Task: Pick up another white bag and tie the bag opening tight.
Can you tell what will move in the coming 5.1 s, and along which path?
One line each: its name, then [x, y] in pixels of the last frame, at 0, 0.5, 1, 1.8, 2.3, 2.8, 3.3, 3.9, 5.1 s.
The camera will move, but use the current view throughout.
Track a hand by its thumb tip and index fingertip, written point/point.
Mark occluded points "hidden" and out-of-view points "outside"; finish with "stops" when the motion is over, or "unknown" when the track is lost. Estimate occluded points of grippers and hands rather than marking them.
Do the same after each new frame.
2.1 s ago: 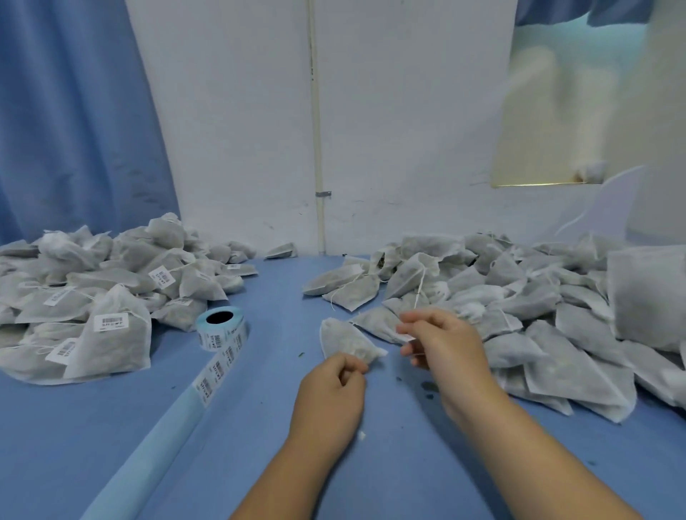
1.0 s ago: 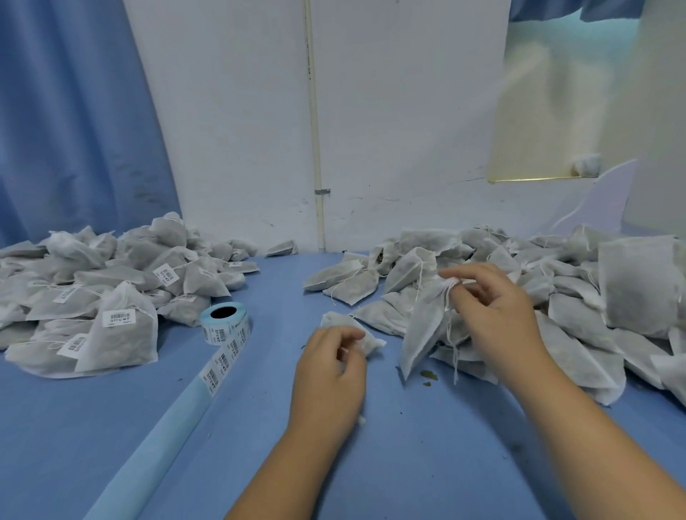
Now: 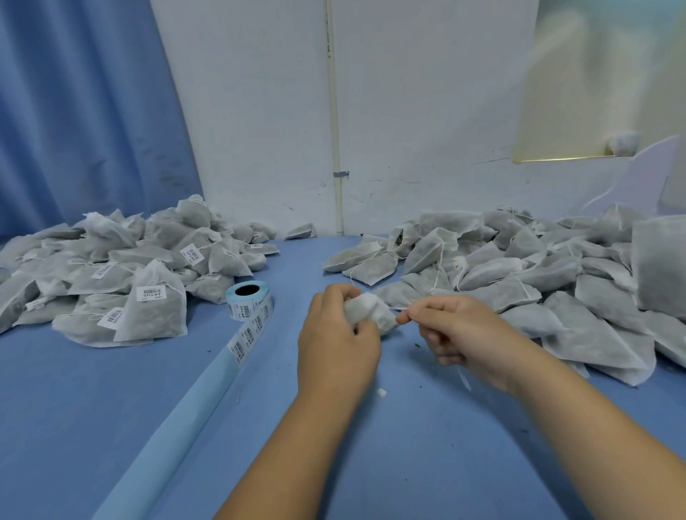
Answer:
white drawstring mesh bag: [367, 314] [342, 349] [316, 387] [319, 391] [321, 390] [387, 395] [387, 396] [390, 384] [306, 403]
left hand: [360, 323]/[363, 295] [351, 330]/[377, 325] [423, 345]/[424, 348] [434, 343]/[446, 371] [432, 348]/[445, 365] [431, 343]/[446, 355] [418, 346]/[430, 368] [435, 348]/[444, 332] [433, 354]/[426, 358]
right hand: [407, 314]/[397, 327] [415, 345]/[424, 349] [447, 335]/[452, 343] [442, 334]/[451, 345] [443, 328]/[453, 339] [447, 318]/[453, 332] [453, 311]/[461, 327] [428, 338]/[433, 352] [437, 353]/[439, 363]

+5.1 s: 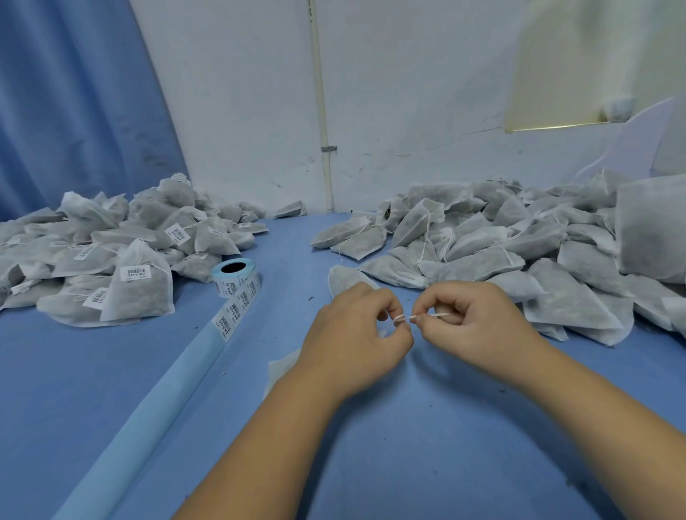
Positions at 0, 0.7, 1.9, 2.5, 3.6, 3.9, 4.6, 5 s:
white drawstring mesh bag: [285, 370] [362, 370] [361, 379] [362, 380] [358, 381] [356, 381] stops
left hand: [412, 320]/[404, 324] [398, 314]/[409, 324] [403, 332]/[410, 346] [413, 335]/[415, 344] [410, 336]/[409, 346] [406, 331]/[404, 342] [407, 331]/[397, 348] [402, 329]/[397, 343]
right hand: [416, 320]/[417, 328] [440, 283]/[428, 268] [413, 340]/[410, 336] [416, 344]/[413, 341] [416, 331]/[414, 333] [401, 331]/[405, 324] [409, 332]/[387, 330] [406, 335]/[408, 347]

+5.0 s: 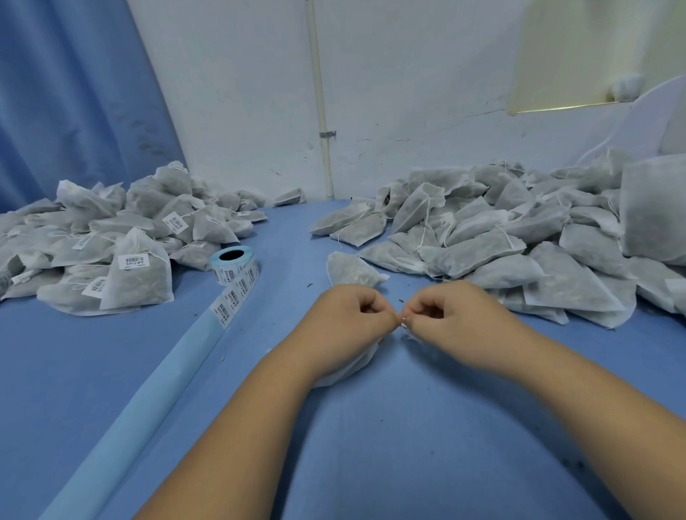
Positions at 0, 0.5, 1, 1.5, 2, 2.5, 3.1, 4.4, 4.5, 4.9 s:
white drawstring mesh bag: [349, 367] [340, 376] [352, 366] [350, 365] [352, 363] [352, 366] [340, 371] [323, 376] [313, 376] [282, 408]
left hand: [400, 313]/[394, 327] [403, 321]/[408, 319] [402, 322]/[407, 332] [406, 315]/[409, 326] [400, 314]/[403, 325] [404, 316]/[404, 324] [403, 306]/[405, 323] [391, 353]/[377, 337] [381, 359]/[367, 333] [345, 363]/[319, 370]
right hand: [404, 319]/[406, 330] [408, 322]/[403, 331] [410, 314]/[408, 324] [405, 311]/[405, 311] [401, 317]/[404, 315] [404, 318]/[406, 318] [443, 301]/[443, 311] [445, 299]/[449, 303] [445, 291]/[442, 295] [425, 285]/[433, 297]

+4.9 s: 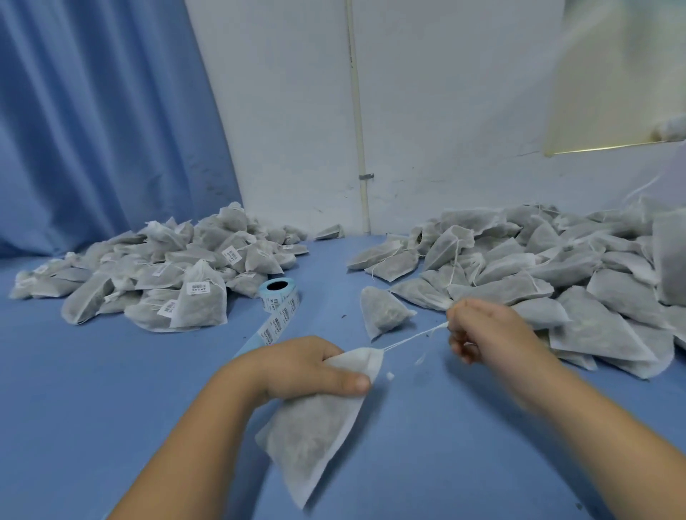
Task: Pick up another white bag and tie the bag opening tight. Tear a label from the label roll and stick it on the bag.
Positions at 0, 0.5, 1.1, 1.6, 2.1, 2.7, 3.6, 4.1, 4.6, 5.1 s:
white drawstring mesh bag: [316, 423] [284, 370] [269, 369] [273, 344] [283, 371] [291, 348] [272, 320] [233, 318] [226, 337] [231, 335]
left hand: [371, 388]/[349, 394] [289, 312]/[294, 326] [268, 328]/[292, 340] [271, 334]/[281, 321] [279, 358]/[300, 336] [287, 332]/[291, 321] [271, 304]/[276, 307] [223, 306]/[234, 303] [225, 321]/[241, 320] [233, 324]/[246, 325]
right hand: [447, 323]/[453, 335] [312, 336]/[312, 340] [287, 371]/[297, 376] [291, 344]/[287, 333] [311, 321]/[310, 316] [306, 338]/[309, 322] [296, 352]/[286, 323] [296, 365]/[279, 351] [269, 337]/[265, 335] [265, 334]/[269, 337]

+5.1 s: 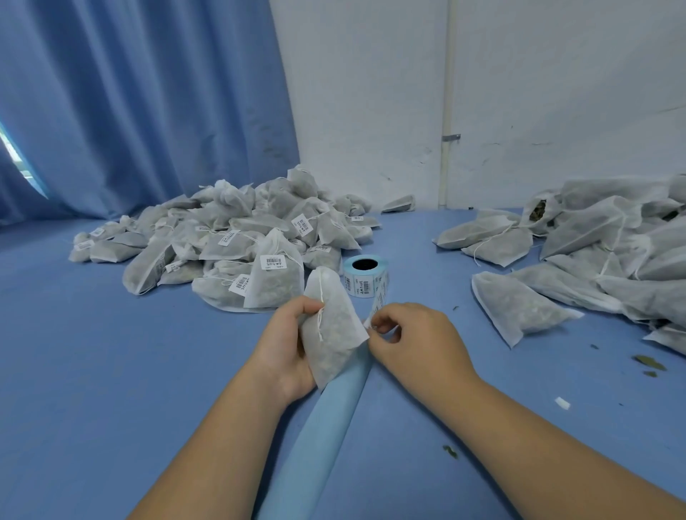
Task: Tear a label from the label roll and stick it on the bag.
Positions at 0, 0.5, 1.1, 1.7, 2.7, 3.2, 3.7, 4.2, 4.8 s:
white drawstring mesh bag: [332, 327] [339, 328] [336, 329] [344, 331] [350, 328] [355, 301] [466, 330] [570, 345] [564, 359]
white barcode label: [372, 319] [376, 321] hidden hidden hidden [435, 329] [588, 347] [674, 307] [611, 333]
left hand: [333, 313]/[351, 315] [338, 309]/[360, 312] [334, 309]/[350, 312] [340, 311]/[357, 314] [342, 309]/[348, 311] [349, 292]/[360, 285] [469, 319]/[475, 298] [558, 329]/[560, 322] [568, 346]/[573, 335]
right hand: [370, 327]/[373, 331] [370, 322]/[372, 328] [364, 324]/[369, 331] [365, 325]/[370, 332] [392, 327]/[395, 337] [454, 324]/[454, 335] [612, 350]/[615, 362] outside [630, 345]/[645, 355]

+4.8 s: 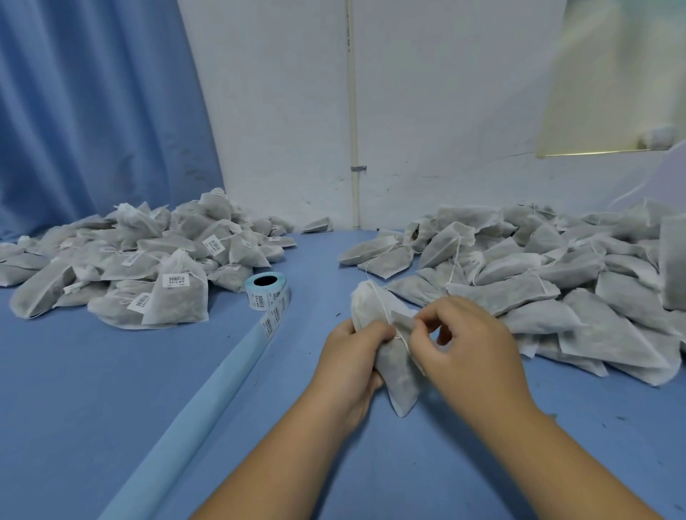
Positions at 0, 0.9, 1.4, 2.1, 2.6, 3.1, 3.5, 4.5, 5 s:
white drawstring mesh bag: [390, 346] [388, 347] [386, 345] [418, 352] [386, 352] [394, 356] [342, 341] [154, 208] [156, 223]
white barcode label: [404, 323] [394, 328] [388, 327] [418, 336] [385, 338] [395, 337] [340, 324] [207, 250] [156, 222]
left hand: [390, 336]/[399, 328] [384, 330]/[405, 325] [385, 326]/[401, 324] [416, 340]/[424, 331] [383, 315]/[398, 324] [396, 326]/[404, 335] [340, 318]/[341, 338] [152, 219]/[153, 228] [219, 251]/[231, 243]
right hand: [417, 330]/[421, 336] [400, 347]/[387, 337] [400, 333]/[387, 337] [419, 310]/[419, 338] [387, 316]/[382, 341] [396, 320]/[388, 338] [351, 334]/[342, 358] [207, 298]/[203, 307] [276, 308]/[268, 314]

